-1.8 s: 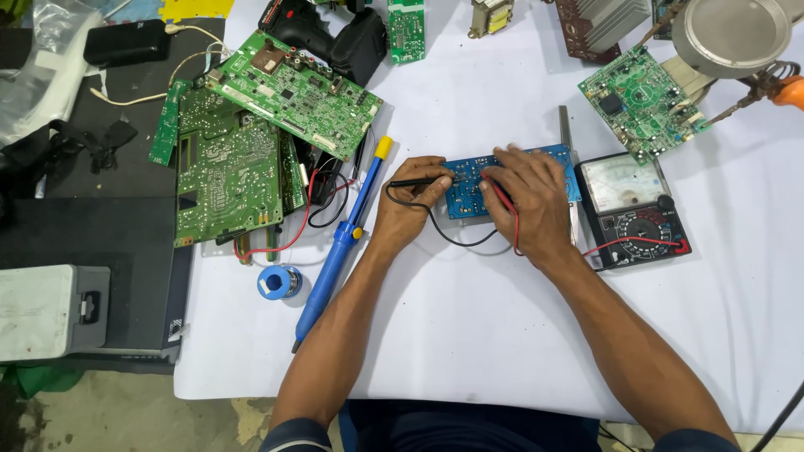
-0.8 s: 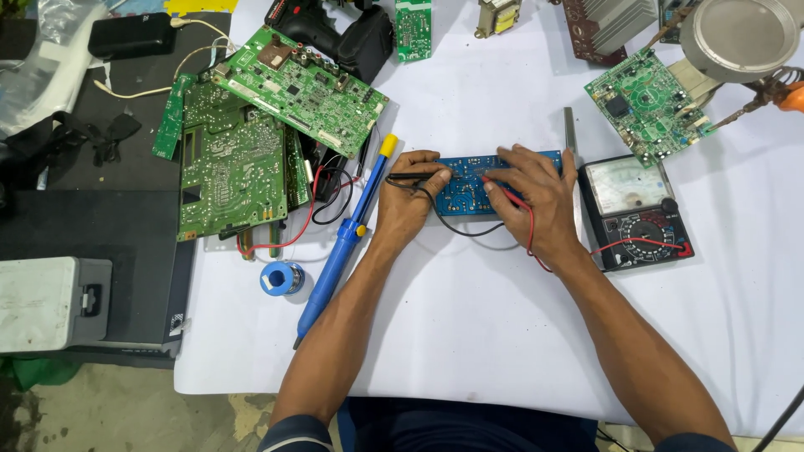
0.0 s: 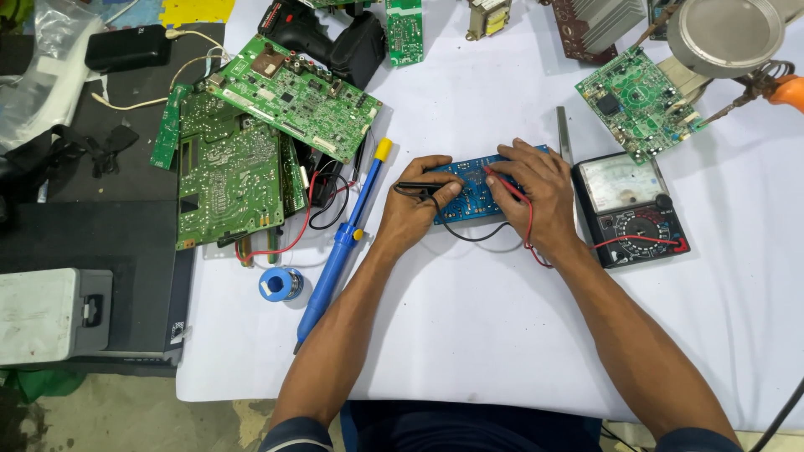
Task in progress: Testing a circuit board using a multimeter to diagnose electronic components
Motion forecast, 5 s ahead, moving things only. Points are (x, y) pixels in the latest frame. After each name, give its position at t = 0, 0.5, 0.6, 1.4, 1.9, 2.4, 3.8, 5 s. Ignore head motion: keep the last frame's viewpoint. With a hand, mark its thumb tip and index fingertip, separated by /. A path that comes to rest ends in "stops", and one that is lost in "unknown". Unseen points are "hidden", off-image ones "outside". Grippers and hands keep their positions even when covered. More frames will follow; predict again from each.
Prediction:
blue-backed circuit board: (490, 185) (489, 186) (489, 187) (482, 191) (476, 195) (478, 195) (476, 188) (482, 184)
black multimeter probe: (422, 186) (422, 181) (427, 186) (425, 183) (426, 185) (420, 177) (411, 169) (427, 173)
left hand: (461, 186)/(460, 181) (460, 180)/(460, 176) (464, 185)/(464, 180) (459, 179)/(461, 171) (463, 185)/(462, 181) (454, 173)/(455, 172) (449, 173)/(451, 178) (463, 170)/(466, 167)

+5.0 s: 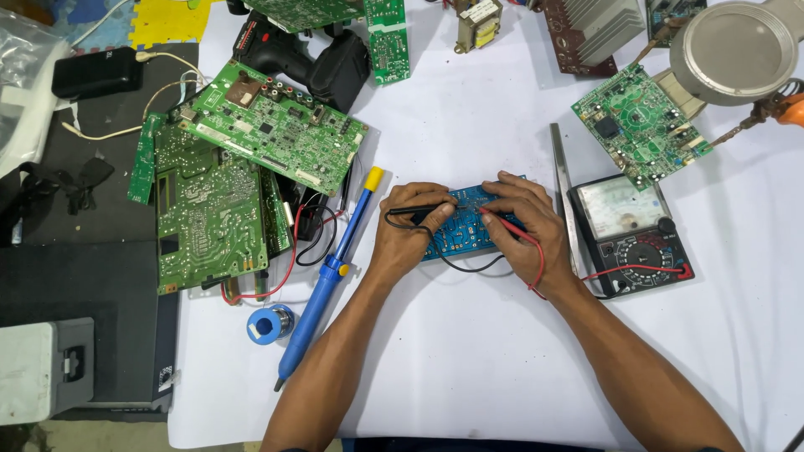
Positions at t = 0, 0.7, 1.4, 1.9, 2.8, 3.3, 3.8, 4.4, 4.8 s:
black multimeter probe: (415, 210) (421, 216) (419, 224) (415, 221) (413, 221) (417, 220) (416, 224) (409, 221) (401, 224)
red multimeter probe: (507, 225) (515, 226) (513, 230) (513, 231) (510, 233) (512, 225) (507, 226) (494, 234) (501, 233)
left hand: (452, 206)/(455, 202) (455, 212)/(453, 204) (458, 225)/(456, 213) (454, 219)/(454, 209) (452, 219)/(452, 208) (452, 215)/(452, 205) (453, 222)/(451, 210) (448, 219)/(450, 214) (439, 222)/(439, 219)

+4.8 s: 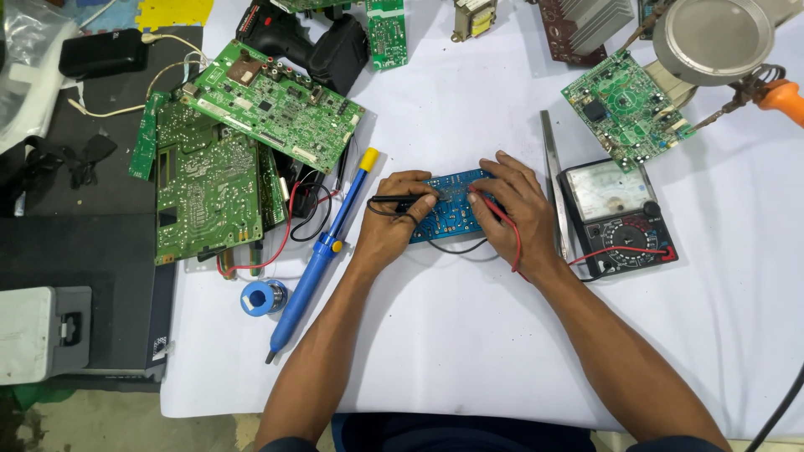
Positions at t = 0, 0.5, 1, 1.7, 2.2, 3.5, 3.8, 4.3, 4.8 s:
black multimeter probe: (398, 198) (397, 190) (394, 190) (353, 201) (376, 199) (396, 206) (392, 205) (394, 207) (397, 211)
red multimeter probe: (495, 208) (490, 209) (501, 223) (523, 218) (519, 213) (455, 237) (455, 237) (457, 232) (457, 229)
left hand: (435, 197)/(435, 195) (433, 189)/(436, 191) (428, 182)/(430, 184) (376, 176)/(387, 167) (406, 178)/(411, 173) (423, 210)/(418, 203) stops
right hand: (469, 194)/(473, 187) (467, 197)/(469, 189) (473, 197)/(467, 184) (495, 196)/(495, 186) (487, 185)/(485, 182) (442, 230)/(443, 227) (442, 228)/(443, 227) (447, 227)/(446, 219) (444, 222)/(442, 217)

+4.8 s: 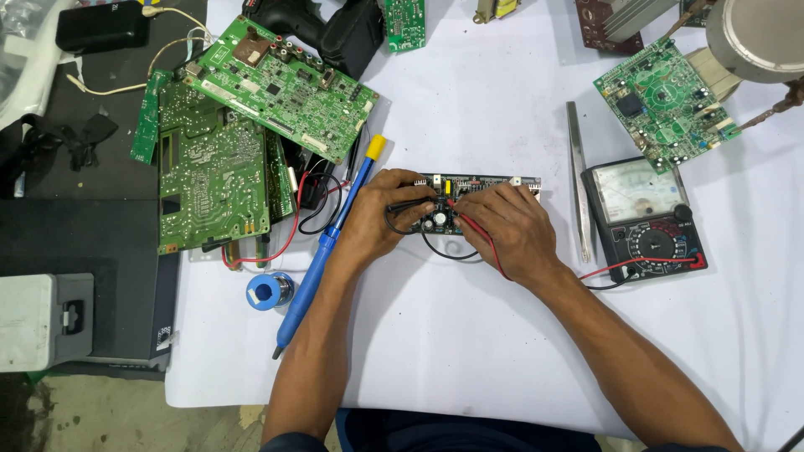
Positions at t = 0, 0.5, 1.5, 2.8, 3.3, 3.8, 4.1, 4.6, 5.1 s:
black multimeter probe: (410, 203) (406, 202) (404, 199) (423, 231) (424, 233) (436, 215) (435, 213) (436, 207) (446, 218)
red multimeter probe: (472, 225) (471, 224) (462, 226) (480, 246) (485, 241) (492, 233) (487, 232) (494, 230) (491, 243)
left hand: (434, 206)/(435, 193) (430, 207)/(432, 194) (429, 207)/(430, 196) (433, 240)/(448, 227) (435, 240)/(448, 227) (454, 220)/(457, 203) (453, 216)/(457, 203) (454, 211)/(457, 203) (462, 220)/(463, 208)
right hand: (460, 216)/(457, 211) (458, 219)/(457, 214) (450, 217)/(450, 211) (459, 237)/(456, 233) (461, 236)/(458, 232) (471, 226)/(468, 223) (469, 222)/(465, 221) (473, 221)/(473, 222) (468, 230)/(472, 234)

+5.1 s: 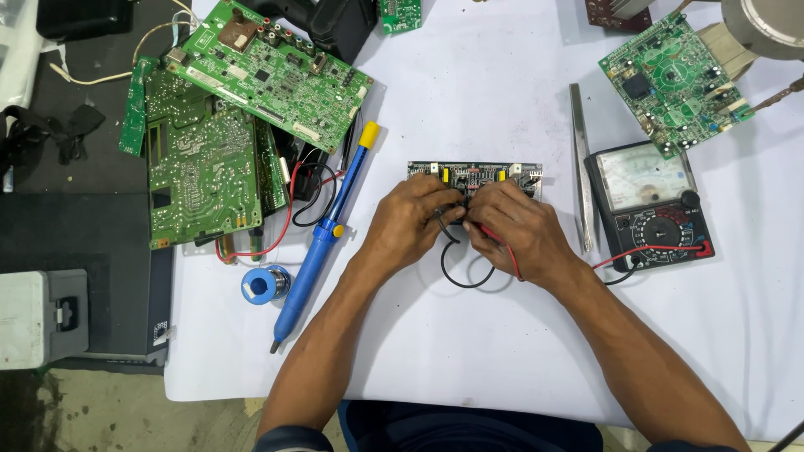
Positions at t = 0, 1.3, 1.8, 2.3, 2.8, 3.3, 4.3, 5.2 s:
black multimeter probe: (445, 208) (444, 208) (442, 202) (441, 222) (449, 221) (450, 220) (456, 229) (462, 236)
red multimeter probe: (491, 234) (499, 225) (511, 218) (517, 216) (511, 220) (510, 224) (522, 216) (520, 200)
left hand: (462, 210)/(463, 197) (467, 210)/(469, 198) (467, 208)/(471, 197) (472, 228)/(478, 218) (470, 225)/(479, 215) (472, 225)/(477, 214) (478, 230)/(486, 218) (480, 230)/(487, 217)
right hand: (468, 221)/(472, 224) (475, 219)/(473, 218) (480, 212)/(486, 212) (494, 218)/(493, 208) (490, 218)/(487, 214) (492, 220)/(492, 220) (496, 216)/(497, 212) (496, 199)/(497, 198)

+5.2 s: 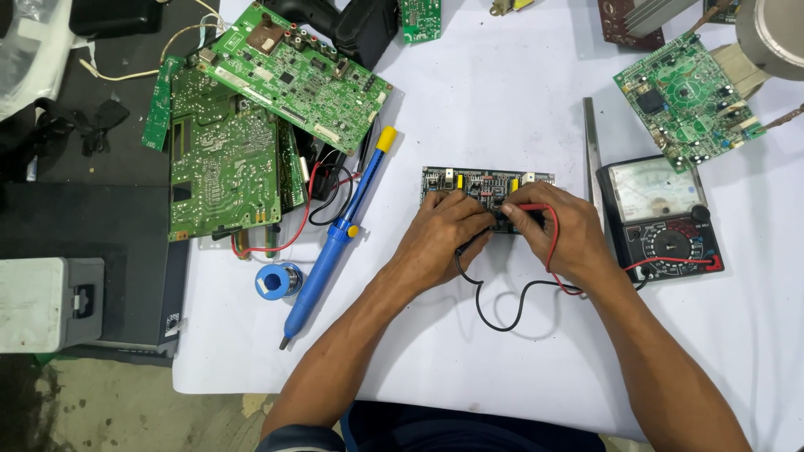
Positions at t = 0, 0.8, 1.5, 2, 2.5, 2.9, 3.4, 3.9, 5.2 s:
blue-backed circuit board: (486, 201) (486, 201) (486, 201) (486, 201) (486, 201) (486, 201) (486, 201) (486, 201) (486, 173)
black multimeter probe: (472, 240) (460, 230) (467, 233) (469, 238) (468, 234) (467, 232) (473, 231) (479, 239) (455, 222)
red multimeter probe: (530, 207) (555, 192) (532, 215) (526, 206) (528, 204) (533, 205) (540, 202) (540, 200) (554, 207)
left hand: (490, 235)/(497, 222) (485, 230)/(490, 216) (484, 233)/(492, 219) (486, 235)/(497, 219) (484, 232)/(495, 218) (486, 231)/(496, 217) (495, 233)/(499, 218) (501, 234)/(502, 222) (485, 210)/(483, 197)
right hand: (506, 205)/(507, 205) (527, 187)/(528, 186) (511, 220)/(512, 214) (508, 210)/(508, 204) (507, 207)/(508, 204) (511, 204)/(515, 201) (523, 203)/(527, 200) (520, 201)/(526, 200) (532, 186)/(543, 189)

